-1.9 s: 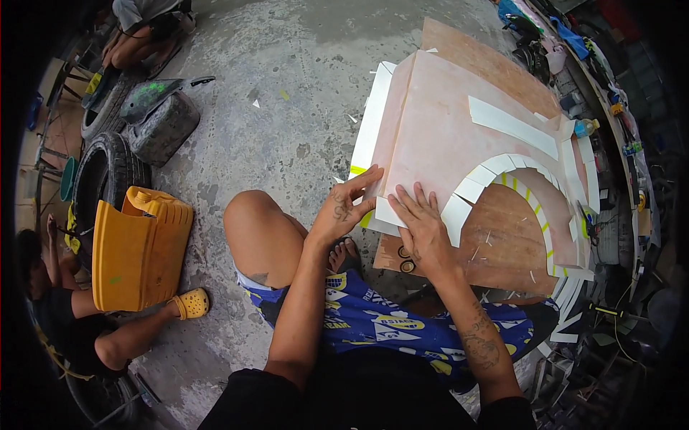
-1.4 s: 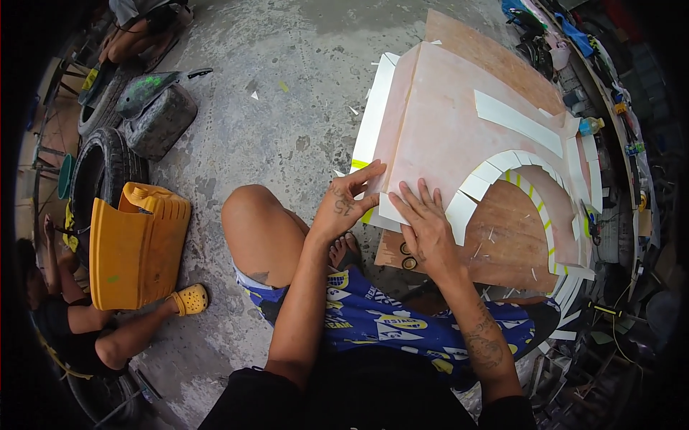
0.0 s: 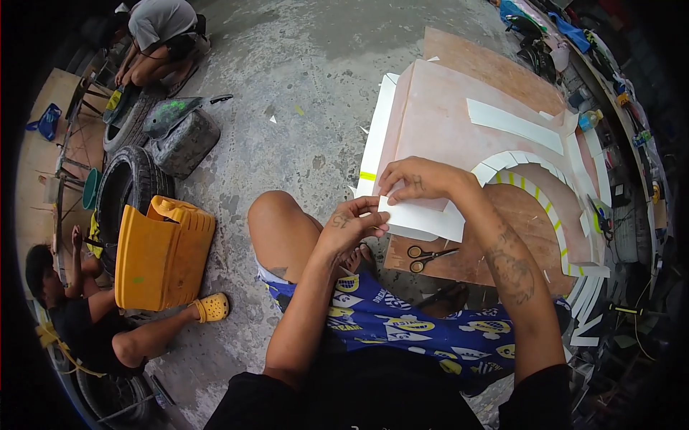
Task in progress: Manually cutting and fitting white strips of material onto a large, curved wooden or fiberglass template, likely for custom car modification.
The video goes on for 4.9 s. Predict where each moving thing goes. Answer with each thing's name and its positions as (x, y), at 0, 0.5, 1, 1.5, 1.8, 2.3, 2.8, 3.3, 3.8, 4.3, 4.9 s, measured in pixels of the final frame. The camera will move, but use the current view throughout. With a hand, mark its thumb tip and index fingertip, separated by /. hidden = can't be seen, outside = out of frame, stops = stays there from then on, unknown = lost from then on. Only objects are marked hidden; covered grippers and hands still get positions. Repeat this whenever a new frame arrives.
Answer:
wide white strip: (421, 219) (420, 220) (420, 221) (419, 220) (418, 220) (418, 220) (417, 219) (412, 219) (408, 229) stops
left hand: (385, 213)/(386, 208) (387, 210)/(385, 210) (389, 210)/(386, 210) (388, 207)/(384, 209) (385, 207)/(381, 209) (386, 208)/(382, 209) (380, 205)/(379, 208) (416, 225)/(363, 192) (411, 237)/(402, 222) (412, 243)/(408, 233) (413, 243)/(409, 232)
right hand: (392, 201)/(382, 193) (388, 200)/(382, 192) (390, 197)/(381, 193) (474, 207)/(472, 211) (453, 203)/(445, 211) (446, 208)/(443, 210) (444, 208)/(444, 205) (441, 209)/(443, 204) (439, 213)/(443, 209) stops

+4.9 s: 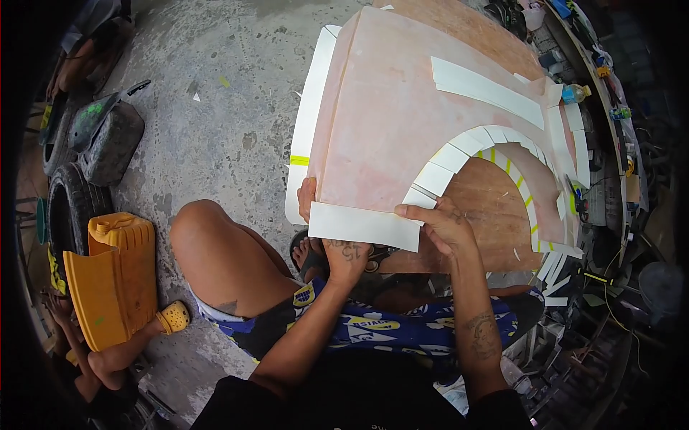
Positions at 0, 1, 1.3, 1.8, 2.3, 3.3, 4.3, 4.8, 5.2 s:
wide white strip: (364, 226) (370, 205) (366, 203) (370, 204) (370, 208) (363, 208) (350, 207) (352, 208) (364, 208)
left hand: (367, 235)/(362, 221) (292, 192)/(305, 193) (320, 185)/(327, 198) (318, 190)/(312, 159) (322, 191)/(320, 161) (309, 188)/(309, 181) (333, 198)/(337, 185) stops
right hand: (401, 209)/(407, 200) (408, 195)/(403, 194) (406, 192)/(401, 191) (347, 230)/(348, 198) (352, 223)/(345, 190) (347, 230)/(345, 184) (361, 203)/(358, 191) (365, 206)/(365, 193) (428, 217)/(418, 211)

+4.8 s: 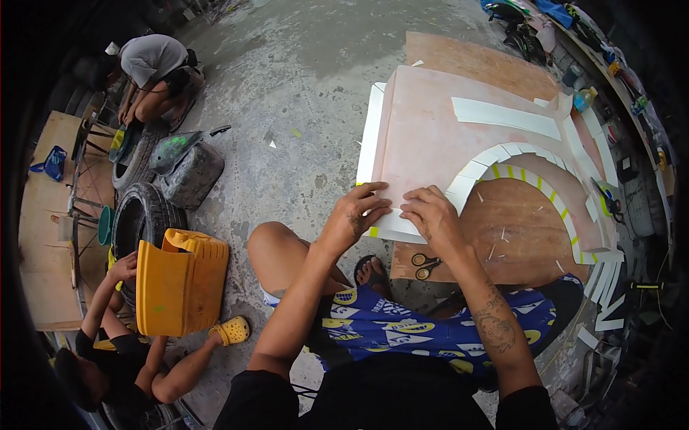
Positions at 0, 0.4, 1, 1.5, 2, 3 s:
wide white strip: (399, 221) (409, 222) (414, 221) (403, 220) (415, 219) (411, 220)
left hand: (385, 210)/(388, 202) (385, 207)/(387, 200) (413, 219)/(417, 209) (427, 214)/(447, 188) (413, 215)/(437, 187) (434, 271)/(442, 257)
right hand: (408, 216)/(407, 205) (460, 224)/(454, 223) (445, 208)/(439, 205) (458, 190)/(450, 188) (469, 168)/(459, 170) (459, 195)/(449, 196)

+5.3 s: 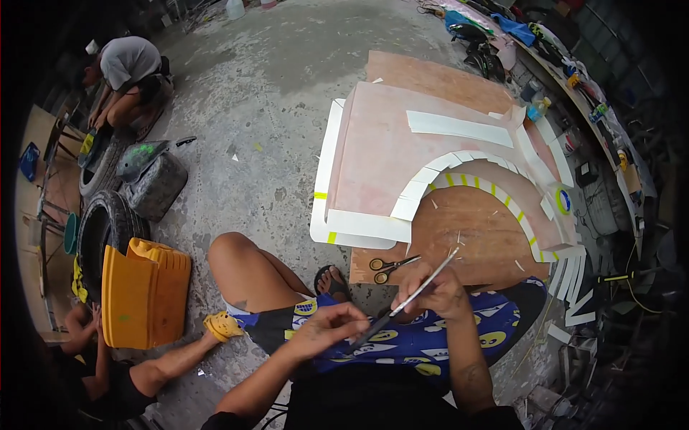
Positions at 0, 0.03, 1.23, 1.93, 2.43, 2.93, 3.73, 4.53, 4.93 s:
large black-handled scissors: (394, 312) (394, 313) (395, 325) (357, 304) (384, 285) (392, 283) (363, 311) (358, 314) (292, 279)
left hand: (368, 333)/(379, 333) (362, 335)/(374, 334) (383, 356)/(395, 347) (352, 323)/(342, 329) (363, 315)/(355, 314) (368, 309)/(366, 309) (352, 343)/(347, 341) (355, 342)/(354, 336) (299, 309)/(296, 287)
right hand: (414, 310)/(416, 293) (409, 309)/(410, 293) (408, 276)/(395, 279) (412, 211)/(406, 215) (410, 214)/(406, 214) (406, 214)/(403, 212) (396, 212)/(394, 213) (398, 212)/(395, 213) (410, 228)/(410, 230)

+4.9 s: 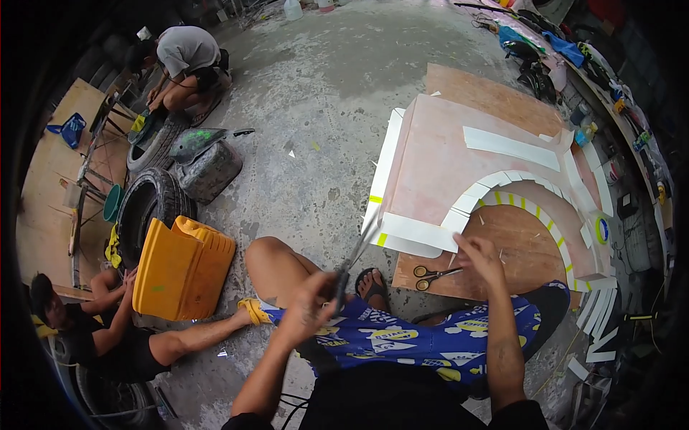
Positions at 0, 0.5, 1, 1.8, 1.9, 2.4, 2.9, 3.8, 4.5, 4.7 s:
large black-handled scissors: (347, 269) (353, 227) (361, 213) (361, 210) (357, 208) (352, 208) stops
left hand: (341, 302)/(341, 281) (334, 231)/(337, 217) (343, 218)/(342, 205) (337, 208)/(340, 198) (335, 206)/(336, 197) (329, 206)/(327, 200) (328, 206)/(327, 200) (325, 204)/(325, 198) stops
right hand: (457, 239)/(456, 242) (425, 251)/(416, 240) (401, 207)/(392, 205) (399, 222)/(389, 214) (398, 223)/(389, 215) (400, 230)/(390, 216) stops

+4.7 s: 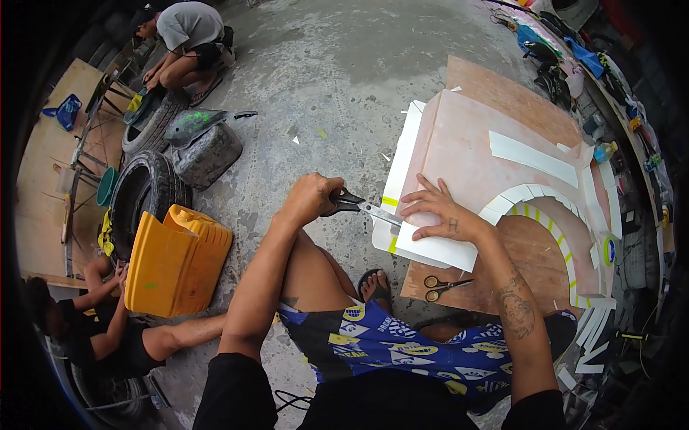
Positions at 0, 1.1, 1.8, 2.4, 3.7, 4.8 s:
large black-handled scissors: (361, 204) (379, 201) (364, 204) (315, 159) (389, 292) (397, 286)
left hand: (333, 200)/(330, 195) (361, 199)/(355, 193) (347, 212)/(336, 203) (312, 188)/(305, 178) (399, 317)/(397, 297) (402, 319)/(399, 303)
right hand: (414, 241)/(406, 220) (429, 233)/(422, 215) (426, 218)/(418, 204) (485, 262)/(478, 253) (466, 237)/(455, 245) (456, 236)/(453, 236)

